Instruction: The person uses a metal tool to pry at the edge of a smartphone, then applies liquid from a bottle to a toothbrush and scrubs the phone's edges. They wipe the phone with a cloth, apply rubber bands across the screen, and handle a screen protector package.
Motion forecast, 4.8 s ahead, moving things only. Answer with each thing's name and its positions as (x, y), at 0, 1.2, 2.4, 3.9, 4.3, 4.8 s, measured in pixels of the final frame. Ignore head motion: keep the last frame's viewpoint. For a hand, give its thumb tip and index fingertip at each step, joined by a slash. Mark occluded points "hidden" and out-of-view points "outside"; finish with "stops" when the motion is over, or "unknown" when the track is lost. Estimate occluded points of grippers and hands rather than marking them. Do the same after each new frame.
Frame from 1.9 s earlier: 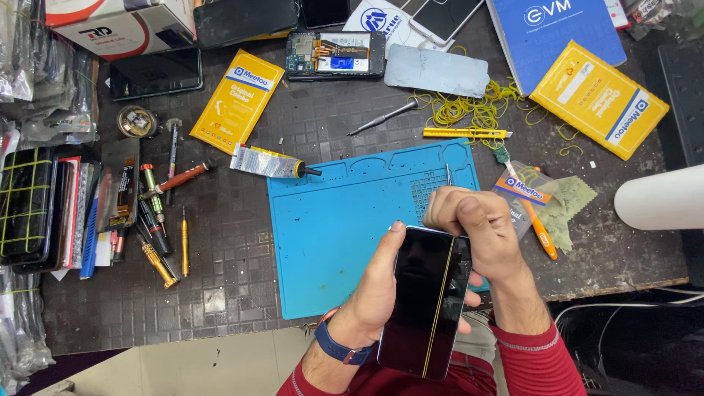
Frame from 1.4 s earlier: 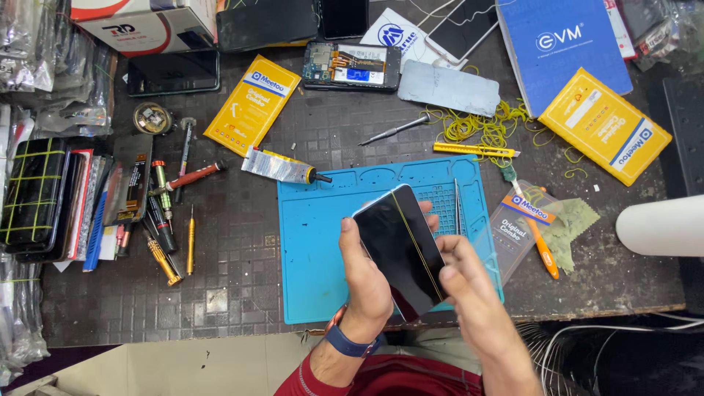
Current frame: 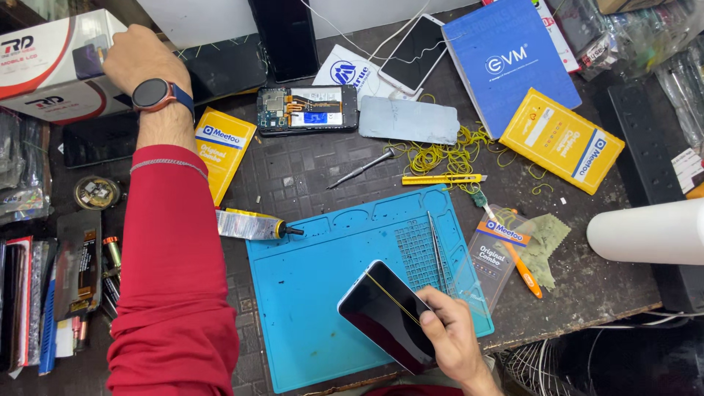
light blue smartphone with black screen: (391, 317) (369, 339) (377, 324) (413, 367) (391, 363) (367, 333)
yellow rubber band: (398, 305) (346, 337) hidden (398, 367) (379, 364) (354, 342)
yellow rubber band: hidden (359, 277) (452, 319) hidden (491, 293) (382, 342)
left hand: (162, 56)/(146, 51) (354, 286)/(361, 282) (401, 333)/(370, 296) (361, 308)/(441, 323) (349, 314)/(420, 321) (307, 310)/(367, 286)
right hand: (423, 314)/(411, 313) (367, 293)/(362, 283) (466, 320)/(457, 337) (473, 314)/(437, 306) (553, 281)/(531, 253) outside

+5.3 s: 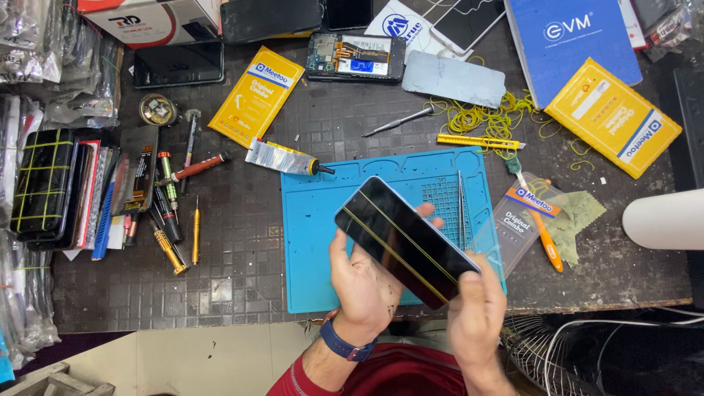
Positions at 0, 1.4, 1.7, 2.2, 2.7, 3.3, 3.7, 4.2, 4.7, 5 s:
light blue smartphone with black screen: (407, 242) (438, 295) (437, 291) (445, 292) (414, 303) (410, 290) (433, 307) (436, 262) (430, 279) (430, 280)
yellow rubber band: (394, 254) hidden hidden hidden (431, 301) (419, 294) (439, 307) (453, 259) (444, 276) (443, 277)
yellow rubber band: (409, 236) (537, 328) (480, 311) (476, 303) (428, 286) (394, 295) (421, 309) (436, 265) (429, 282) (426, 283)
left hand: (338, 227)/(402, 206) (422, 312)/(448, 268) (438, 302)/(456, 266) (452, 311)/(457, 283) (411, 283)/(403, 265) (382, 259)/(385, 240) (412, 268)/(415, 248) (422, 221)/(430, 202) (377, 195)/(406, 219) (387, 196)/(403, 225)
right hand: (474, 273)/(459, 261) outside (599, 297)/(539, 243) (572, 297)/(525, 236) (525, 249)/(486, 233) (491, 306)/(459, 290) (457, 289)/(463, 286) (488, 272)/(445, 250) (488, 281)/(446, 265) (480, 279)/(442, 263)

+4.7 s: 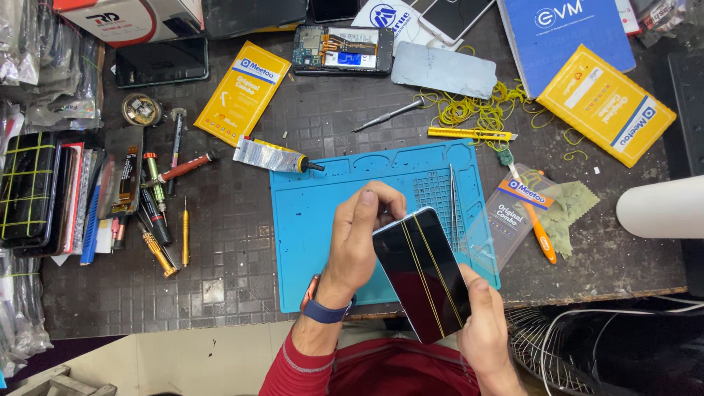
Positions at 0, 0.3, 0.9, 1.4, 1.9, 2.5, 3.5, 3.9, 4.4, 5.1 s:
light blue smartphone with black screen: (424, 275) (423, 276) (417, 271) (384, 225) (377, 227) (374, 223) (402, 242) stops
yellow rubber band: (438, 272) (437, 273) (431, 268) (392, 217) (383, 217) (387, 218) (415, 241) stops
yellow rubber band: (422, 278) (419, 280) (407, 277) (376, 235) (370, 237) (366, 230) (393, 244) stops
yellow rubber band: hidden hidden hidden hidden hidden hidden (494, 88) (523, 93) (526, 96) (533, 92)
left hand: (368, 192)/(398, 215) (377, 193)/(395, 221) (362, 189)/(383, 212) (346, 194)/(377, 168) (331, 207)/(358, 172) (316, 184)/(383, 169) (364, 187)/(432, 196) (359, 184)/(428, 192) stops
right hand: (481, 276)/(439, 260) (474, 274)/(436, 259) (471, 270)/(430, 254) (425, 279)/(462, 252) (405, 283)/(434, 270) (427, 274)/(444, 257) (512, 84)/(516, 85) (543, 77)/(543, 81) (512, 101)/(523, 99) (518, 89)/(523, 91)

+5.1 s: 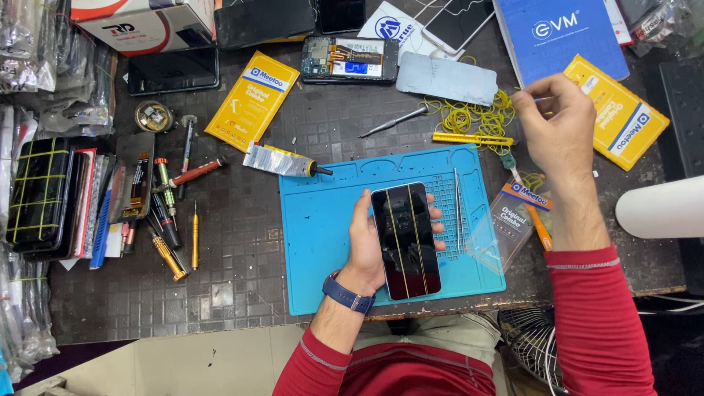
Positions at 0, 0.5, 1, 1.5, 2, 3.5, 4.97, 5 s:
light blue smartphone with black screen: (405, 242) (409, 248) (417, 261) (410, 253) (430, 256) (419, 294) (435, 282) (435, 282)
yellow rubber band: (418, 240) (421, 248) (428, 263) (421, 254) hidden (431, 297) hidden hidden
yellow rubber band: (397, 244) (399, 249) (404, 260) (398, 254) hidden (405, 294) hidden hidden
yellow rubber band: (530, 99) (421, 189) (488, 209) (437, 214) (479, 231) (431, 265) (448, 265) (448, 265)
left hand: (365, 188)/(431, 195) (367, 192)/(436, 199) (379, 197)/(452, 219) (367, 194)/(437, 210) (440, 268)/(465, 229) (380, 223)/(453, 253) (448, 301)/(448, 271) (448, 301)/(448, 270)
right hand: (516, 97)/(521, 98) (427, 187)/(424, 190) (551, 143)/(523, 117) (501, 214)/(487, 218) (535, 202)/(500, 171) (503, 273)/(480, 267) (447, 286)/(445, 275) (447, 286)/(444, 275)

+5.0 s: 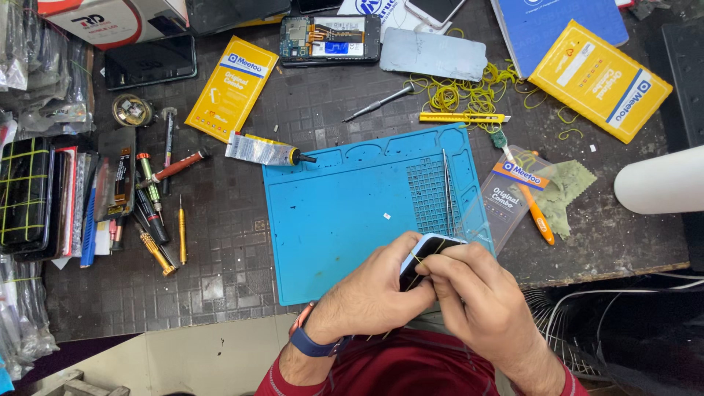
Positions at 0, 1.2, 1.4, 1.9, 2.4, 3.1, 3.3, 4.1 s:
light blue smartphone with black screen: (420, 270) (425, 270) (415, 264) (405, 287) (409, 287) (403, 294) (402, 292) (429, 236)
yellow rubber band: hidden hidden hidden (417, 293) (420, 293) (414, 300) (413, 300) (429, 227)
yellow rubber band: hidden hidden hidden (391, 293) (396, 289) (388, 294) (387, 292) (424, 251)
yellow rubber band: (431, 252) (421, 250) (419, 249) (422, 252) (424, 253) (420, 251) (419, 249) (366, 236)
left hand: (433, 289)/(434, 256) (426, 287)/(430, 239) (434, 281)/(429, 248) (410, 262)/(439, 241) (389, 242)/(442, 243) (383, 235)/(432, 244) (383, 230)/(439, 242) (336, 225)/(383, 210)
right hand: (431, 273)/(427, 262) (433, 294)/(416, 260) (444, 272)/(426, 244) (458, 265)/(449, 232) (462, 264)/(455, 237) (458, 270)/(447, 242) (456, 267)/(447, 242) (482, 238)/(478, 217)

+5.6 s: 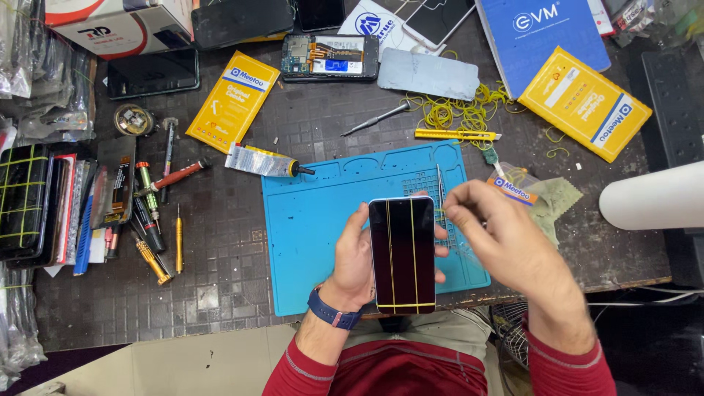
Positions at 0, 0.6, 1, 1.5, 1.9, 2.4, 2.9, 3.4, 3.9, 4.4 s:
light blue smartphone with black screen: (403, 255) (407, 274) (398, 285) (389, 275) (428, 285) (424, 281) (404, 299) (426, 294) (419, 266) (393, 278)
yellow rubber band: (392, 255) (391, 273) (388, 285) (375, 276) (379, 280) (384, 286) (390, 293) (388, 283) (387, 275) (386, 268)
yellow rubber band: (415, 254) (415, 276) (409, 289) (401, 275) (404, 281) (409, 290) (414, 299) (408, 297) (403, 295) (398, 293)
yellow rubber band: (405, 306) (402, 322) (373, 330) (397, 328) (396, 330) (394, 333) (393, 336) (386, 333) (380, 330) (375, 327)
yellow rubber band: (439, 213) (434, 213) (459, 210) (437, 236) (452, 249) (421, 270) (443, 278) (424, 279) (415, 260) (407, 243)
left hand: (362, 201)/(428, 204) (363, 210)/(441, 234) (377, 225)/(436, 255) (342, 222)/(420, 233) (431, 304)/(448, 259) (425, 302)/(431, 262) (411, 301)/(449, 256) (423, 315)/(414, 258) (430, 292)/(415, 246) (423, 264)/(424, 237)
right hand: (459, 207)/(458, 207) (454, 202)/(438, 215) (522, 216)/(492, 183) (560, 205)/(544, 225) (486, 234)/(456, 210) (435, 293)/(429, 283) (549, 234)/(511, 255) (434, 301)/(430, 266) (433, 289)/(415, 254) (445, 248)/(433, 219)

